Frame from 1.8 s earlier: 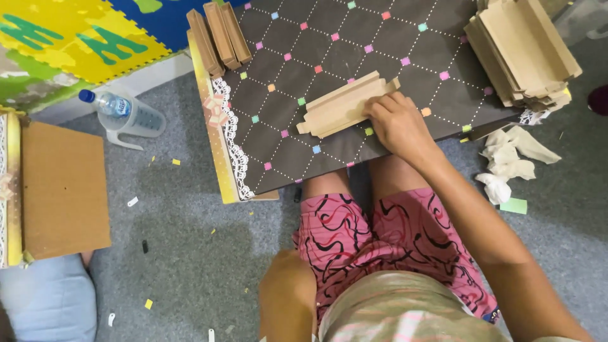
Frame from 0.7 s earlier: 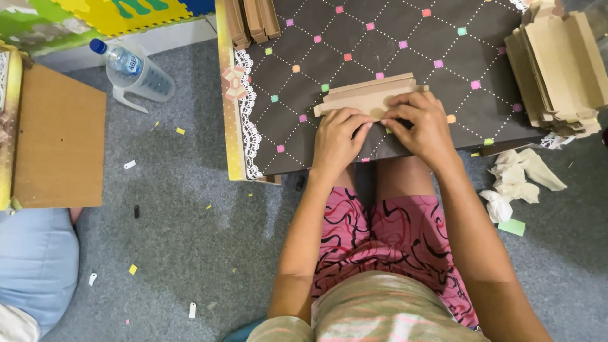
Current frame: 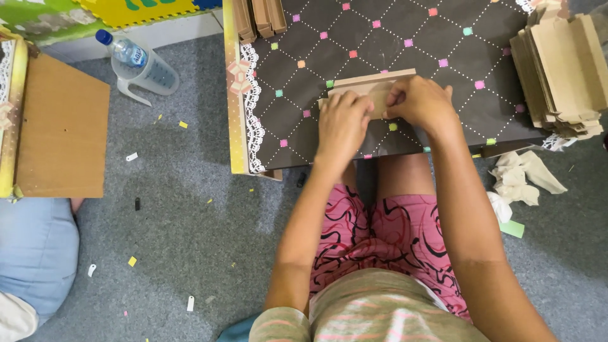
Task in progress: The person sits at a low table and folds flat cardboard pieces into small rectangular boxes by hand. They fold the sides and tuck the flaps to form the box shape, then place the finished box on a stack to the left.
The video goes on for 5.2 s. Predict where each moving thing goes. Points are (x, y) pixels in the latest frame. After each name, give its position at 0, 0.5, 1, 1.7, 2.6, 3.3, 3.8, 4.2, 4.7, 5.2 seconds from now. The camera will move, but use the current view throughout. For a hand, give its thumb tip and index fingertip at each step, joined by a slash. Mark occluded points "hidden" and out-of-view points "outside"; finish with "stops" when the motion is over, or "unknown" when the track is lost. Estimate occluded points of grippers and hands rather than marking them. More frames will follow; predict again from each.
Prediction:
left hand: (367, 120)/(368, 112) (381, 145)/(376, 119) (376, 146)/(376, 117) (378, 144)/(370, 118) (359, 120)/(357, 99) (359, 116)/(353, 83) (360, 113)/(351, 84) (355, 117)/(358, 84) (365, 107)/(365, 89) (364, 102)/(356, 102)
right hand: (388, 116)/(392, 108) (384, 118)/(393, 112) (383, 128)/(381, 118) (383, 132)/(386, 113) (385, 115)/(400, 93) (387, 76)/(392, 76) (389, 75)/(388, 80) (387, 83)/(384, 85) (382, 84)/(377, 81) (383, 114)/(394, 105)

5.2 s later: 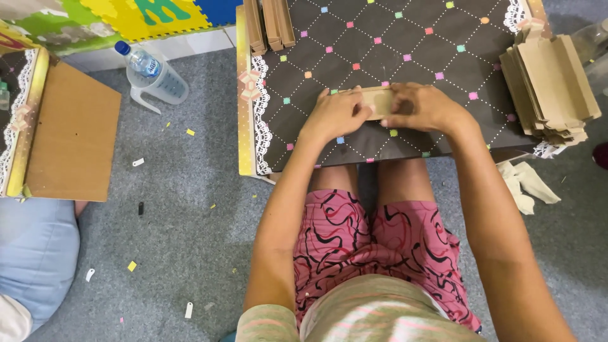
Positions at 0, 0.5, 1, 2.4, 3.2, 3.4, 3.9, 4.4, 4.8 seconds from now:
left hand: (367, 110)/(359, 111) (356, 111)/(353, 111) (360, 112)/(365, 76) (361, 114)/(367, 95) (360, 114)/(364, 97) (362, 112)/(364, 106) (366, 116)/(369, 107) (376, 130)/(374, 104) (371, 120)/(371, 107)
right hand: (385, 121)/(395, 113) (389, 112)/(397, 105) (385, 111)/(388, 78) (396, 95)/(391, 96) (396, 89)/(387, 90) (393, 96)/(388, 97) (380, 119)/(382, 99) (389, 116)/(383, 104) (398, 104)/(397, 106)

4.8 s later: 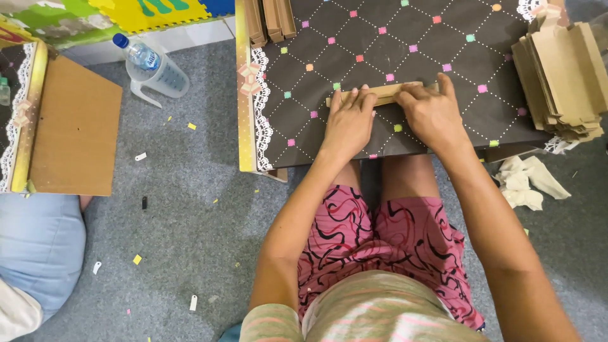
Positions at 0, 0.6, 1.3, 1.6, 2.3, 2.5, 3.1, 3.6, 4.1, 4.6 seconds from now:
brown cardboard box blank: (382, 95) (382, 95) (382, 94) (380, 92) (381, 93) (380, 99) (384, 107) (384, 109) (384, 112) (385, 114)
left hand: (375, 114)/(375, 101) (353, 108)/(366, 98) (356, 100)/(370, 102) (357, 99)/(368, 94) (371, 108)/(375, 99) (378, 114)/(377, 97) (381, 101)/(375, 69) (381, 103)/(382, 71) stops
right hand: (403, 97)/(402, 99) (395, 85)/(388, 86) (402, 86)/(388, 88) (398, 80)/(389, 84) (392, 91)/(394, 73) (392, 89)/(393, 69) (387, 90)/(386, 67) (388, 79)/(390, 60) (391, 74)/(386, 69) (388, 75)/(386, 72)

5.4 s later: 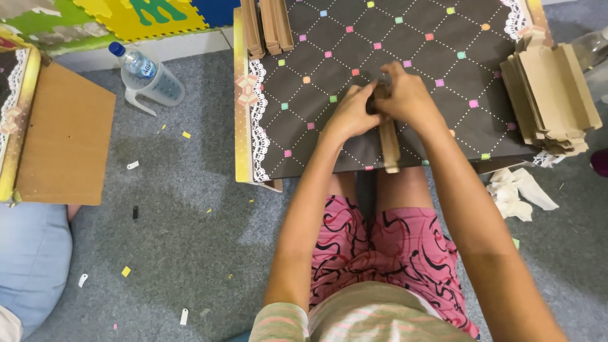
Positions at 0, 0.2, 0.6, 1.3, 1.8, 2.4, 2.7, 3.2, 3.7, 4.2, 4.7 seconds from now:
brown cardboard box blank: (387, 126) (404, 108) (375, 111) (389, 117) (387, 118) (387, 122) (388, 121) (388, 122) (390, 122) (390, 121) (398, 120)
left hand: (379, 119)/(378, 82) (364, 116)/(366, 78) (369, 133)/(365, 108) (378, 108)/(378, 88) (381, 108)/(378, 85) (381, 108)/(372, 86) (382, 108)/(377, 84) (384, 109)/(379, 87) (385, 111)/(384, 88) (384, 112)/(384, 87) (368, 107)/(373, 93)
right hand: (376, 103)/(384, 73) (378, 108)/(375, 79) (385, 105)/(387, 82) (391, 92)/(394, 80) (389, 91)/(386, 84) (389, 90)/(388, 81) (392, 79)/(388, 82) (387, 87)/(385, 86) (390, 85)/(389, 86) (397, 83)/(393, 84) (376, 100)/(382, 79)

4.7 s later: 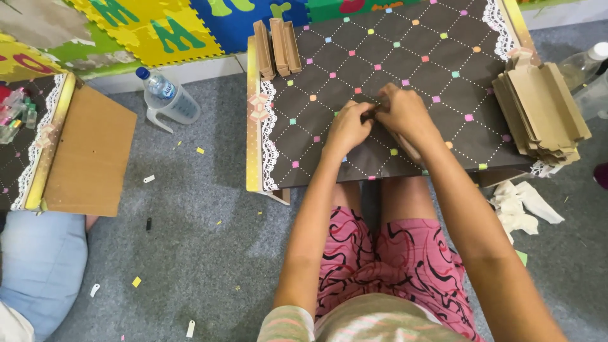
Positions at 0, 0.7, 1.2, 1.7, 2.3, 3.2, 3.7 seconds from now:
brown cardboard box blank: (397, 134) (368, 110) stops
left hand: (369, 122)/(373, 109) (352, 120)/(357, 114) (363, 122)/(366, 118) (364, 121)/(368, 117) (357, 118)/(360, 114) (358, 121)/(361, 107) (357, 118)/(360, 116)
right hand: (376, 115)/(381, 97) (377, 117)/(379, 113) (381, 118)/(383, 115) (382, 119)/(384, 115) (388, 117)/(389, 106) (389, 116)/(395, 103) (385, 113)/(388, 111)

